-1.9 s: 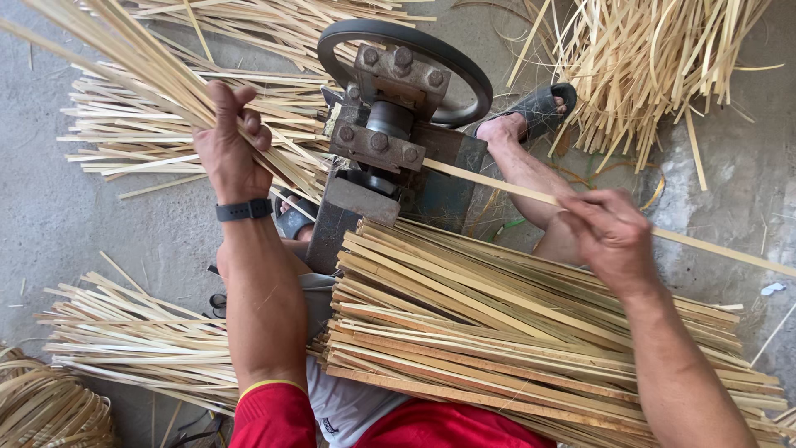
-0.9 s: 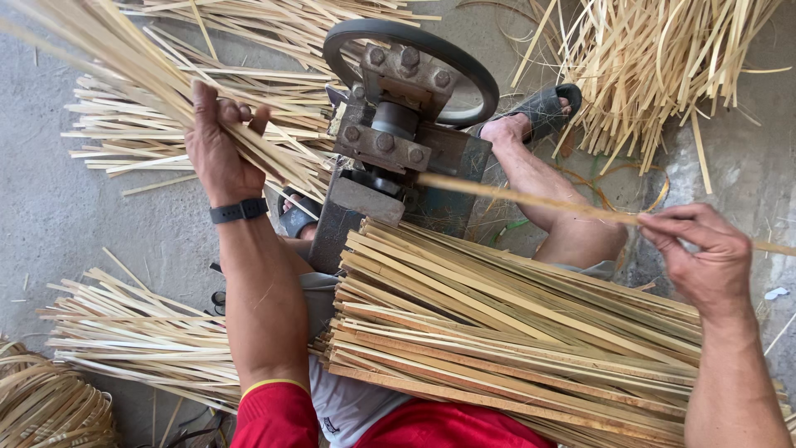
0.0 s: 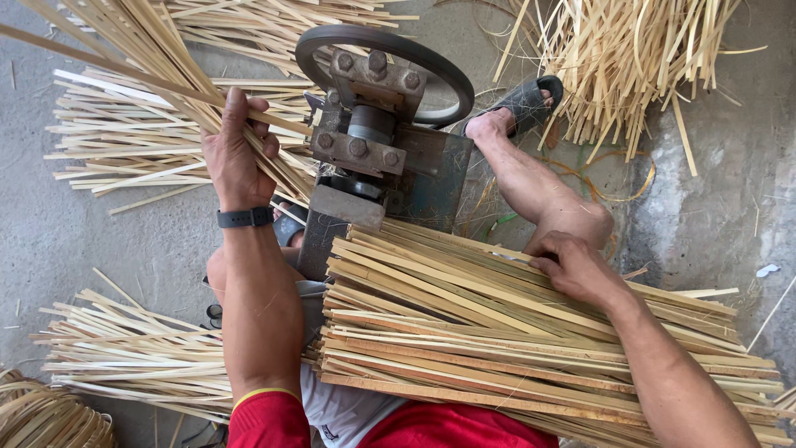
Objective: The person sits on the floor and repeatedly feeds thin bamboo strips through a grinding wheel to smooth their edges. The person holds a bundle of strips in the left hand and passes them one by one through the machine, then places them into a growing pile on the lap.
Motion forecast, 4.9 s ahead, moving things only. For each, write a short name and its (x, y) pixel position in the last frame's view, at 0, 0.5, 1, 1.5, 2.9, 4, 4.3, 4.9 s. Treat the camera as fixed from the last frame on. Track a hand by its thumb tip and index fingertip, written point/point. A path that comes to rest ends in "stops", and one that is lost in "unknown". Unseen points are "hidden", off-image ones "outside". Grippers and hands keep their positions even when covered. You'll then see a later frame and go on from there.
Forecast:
bundle of bamboo strips: (187, 87) (134, 109) (190, 91) (163, 97) (135, 79) (188, 74) (191, 71) (183, 88)
thin bamboo strip: hidden (601, 211) (287, 126) (97, 78) hidden hidden hidden hidden
thin bamboo strip: hidden hidden hidden hidden hidden (532, 184) (454, 164) (172, 83)
left hand: (234, 93)/(236, 97) (175, 100)/(197, 115) (234, 94)/(238, 97) (186, 92)/(205, 100) (205, 89)/(217, 98) (261, 94)/(251, 84) (263, 94)/(257, 85) (220, 86)/(233, 91)
right hand: (537, 260)/(535, 254) (609, 212)/(610, 211) (525, 262)/(523, 254) (605, 217)/(607, 208) (572, 245)/(568, 227) (559, 191)/(564, 184) (542, 224)/(544, 210) (597, 225)/(596, 217)

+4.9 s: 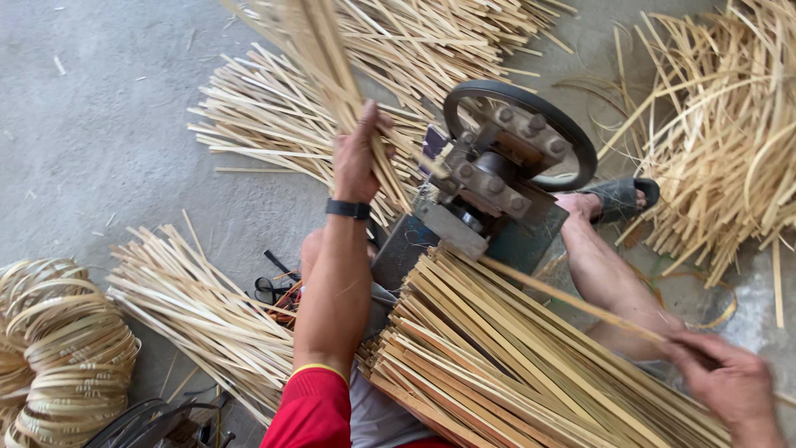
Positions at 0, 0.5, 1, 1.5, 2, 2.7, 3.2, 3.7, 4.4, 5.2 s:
bundle of bamboo strips: (342, 93) (337, 91) (345, 91) (304, 89) (349, 104) (311, 93) (358, 103) (301, 91) (343, 94) (317, 90)
thin bamboo strip: (634, 329) (582, 263) (327, 79) hidden hidden hidden hidden hidden hidden hidden
thin bamboo strip: hidden hidden (648, 346) (672, 316) (365, 123) hidden hidden hidden hidden hidden
thin bamboo strip: hidden hidden hidden hidden hidden (579, 263) (344, 92) hidden hidden hidden
thin bamboo strip: hidden hidden hidden hidden hidden hidden hidden (660, 346) (404, 141) hidden
left hand: (372, 101)/(377, 107) (381, 113)/(370, 106) (383, 110)/(383, 106) (344, 101)/(347, 111) (383, 111)/(380, 106) (347, 104)/(348, 109) (391, 111)/(391, 106) (336, 101)/(343, 111) (382, 109)/(381, 107) (352, 107)/(353, 110)
right hand: (667, 340)/(668, 331) (615, 316)/(629, 301) (641, 347)/(639, 335) (653, 311)/(658, 298) (584, 345)/(583, 335) (608, 308)/(616, 302) (594, 352)/(590, 345) (695, 360)/(697, 358) (592, 351)/(591, 338) (602, 323)/(607, 315)

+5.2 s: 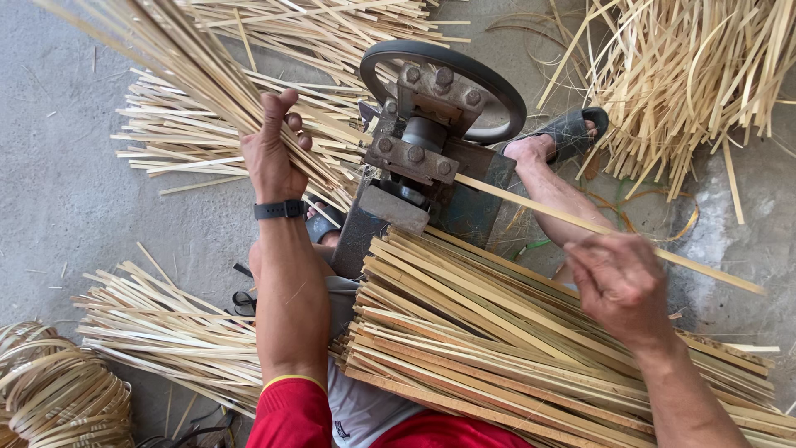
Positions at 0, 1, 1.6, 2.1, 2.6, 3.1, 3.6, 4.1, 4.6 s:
bundle of bamboo strips: (224, 87) (214, 103) (243, 75) (253, 77) (229, 84) (253, 76) (215, 88) (253, 76) (236, 82)
thin bamboo strip: hidden (607, 219) (503, 182) (227, 77) hidden hidden hidden hidden hidden
thin bamboo strip: hidden hidden hidden (591, 253) (552, 213) (228, 67) hidden hidden hidden
thin bamboo strip: hidden hidden hidden hidden hidden (605, 284) (628, 239) (315, 114) (211, 70)
left hand: (267, 99)/(272, 100) (262, 89)/(276, 97) (320, 95)/(324, 93) (301, 89)/(308, 88) (287, 99)/(298, 96) (312, 97)/(316, 99) (269, 96)/(271, 98) (312, 100)/(314, 101) (269, 91)/(283, 96)
right hand: (568, 260)/(571, 251) (652, 240)/(655, 230) (563, 276)/(561, 259) (630, 263)/(628, 256) (584, 241)/(594, 220) (581, 280)/(577, 273) (612, 246)/(616, 234) (560, 291)/(557, 282) (641, 246)/(644, 245)

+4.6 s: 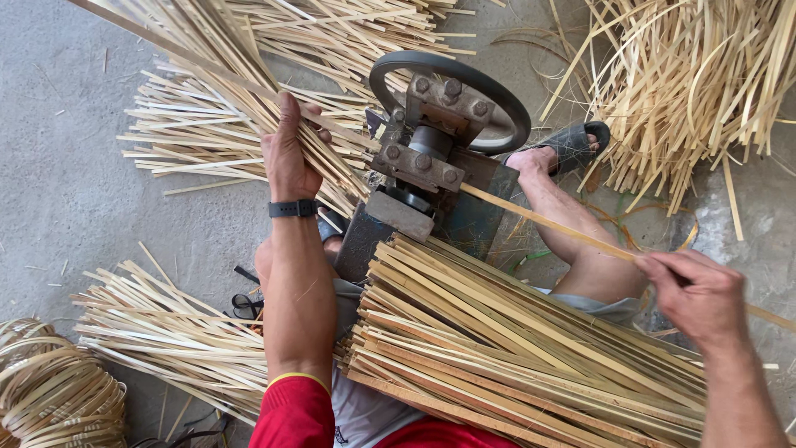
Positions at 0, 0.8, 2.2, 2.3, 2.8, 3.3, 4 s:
bundle of bamboo strips: (249, 87) (263, 91) (179, 352) (168, 351) hidden hidden hidden
thin bamboo strip: (634, 259) (258, 80) hidden hidden hidden hidden hidden
thin bamboo strip: hidden hidden (543, 253) (559, 246) (639, 253) (363, 135) (263, 110)
left hand: (279, 97)/(293, 102) (308, 90)/(304, 84) (233, 305)/(190, 325) (233, 266)/(181, 279) (317, 101)/(302, 85) (329, 107)/(336, 95) (296, 100)/(297, 84)
right hand: (642, 259)/(644, 258) (556, 306)/(555, 298) (575, 265)/(574, 261) (601, 253)/(598, 248) (613, 246)/(614, 230) (539, 304)/(540, 281) (504, 346)/(516, 307)

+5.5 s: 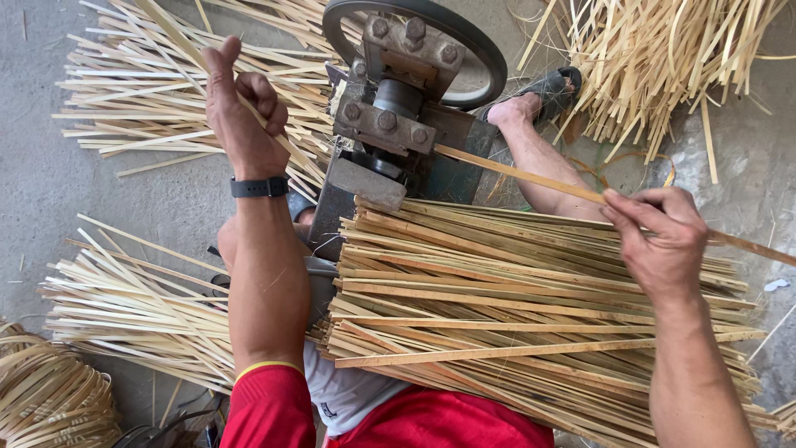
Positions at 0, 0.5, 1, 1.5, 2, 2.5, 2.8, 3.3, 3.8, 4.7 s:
bundle of bamboo strips: (224, 81) (239, 80) (217, 73) (226, 73) (209, 72) (197, 76) (215, 76) (225, 69) (214, 58) (221, 66)
thin bamboo strip: (616, 203) (332, 104) (174, 51) hidden hidden hidden hidden hidden hidden hidden
thin bamboo strip: hidden hidden (616, 197) (377, 125) (179, 52) hidden hidden hidden hidden hidden
thin bamboo strip: hidden hidden hidden hidden hidden (598, 218) (604, 203) (524, 180) (178, 38) hidden
left hand: (207, 54)/(238, 39) (242, 55)/(265, 62) (203, 57)/(240, 56) (218, 53)/(249, 56) (200, 57)/(237, 54) (180, 63)/(221, 52) (228, 55)/(248, 65) (250, 56)/(260, 65) (229, 51)/(255, 61) (238, 55)/(257, 68)
right hand: (602, 208)/(607, 197) (522, 248)/(525, 232) (616, 203)/(620, 195) (513, 252)/(516, 234) (562, 247)/(552, 231) (607, 228)/(611, 223) (613, 209)/(617, 201) (553, 207)/(555, 199) (544, 220)/(538, 214) (518, 222)/(518, 215)

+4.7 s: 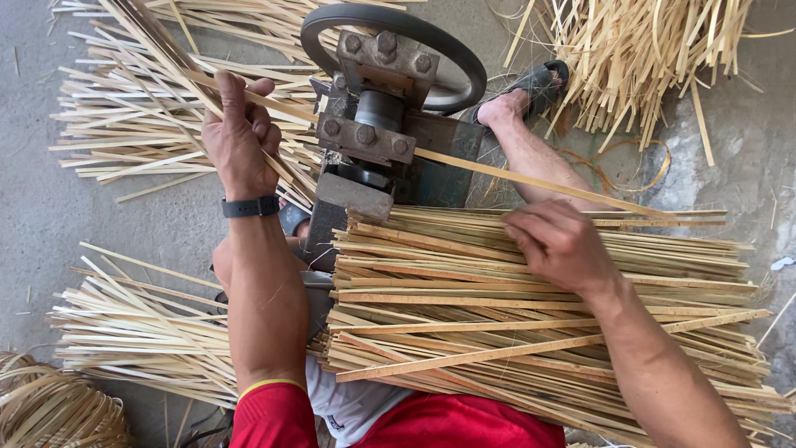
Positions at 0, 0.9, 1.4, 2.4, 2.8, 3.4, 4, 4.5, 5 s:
bundle of bamboo strips: (205, 90) (162, 101) (206, 88) (211, 92) (172, 102) (208, 90) (165, 95) (186, 96) (208, 89)
thin bamboo strip: hidden (600, 205) (237, 93) hidden hidden hidden hidden hidden hidden
thin bamboo strip: hidden hidden hidden (266, 104) (135, 89) hidden hidden hidden hidden
thin bamboo strip: hidden hidden hidden hidden (609, 198) (275, 107) hidden hidden hidden
thin bamboo strip: hidden hidden hidden hidden hidden hidden (558, 229) (615, 202) (422, 153)
left hand: (221, 78)/(242, 87) (159, 93)/(203, 95) (217, 76)/(241, 87) (218, 74)/(240, 87) (151, 87)/(194, 93) (216, 76)/(239, 88) (161, 87)/(198, 88) (178, 84)/(216, 87) (225, 76)/(244, 87)
right hand: (513, 220)/(512, 213) (573, 200)/(574, 191) (518, 238)/(520, 228) (505, 235)/(505, 229) (587, 187)/(590, 187) (507, 239)/(509, 232) (532, 249)/(533, 233) (604, 208)/(605, 200) (509, 230)/(514, 218)

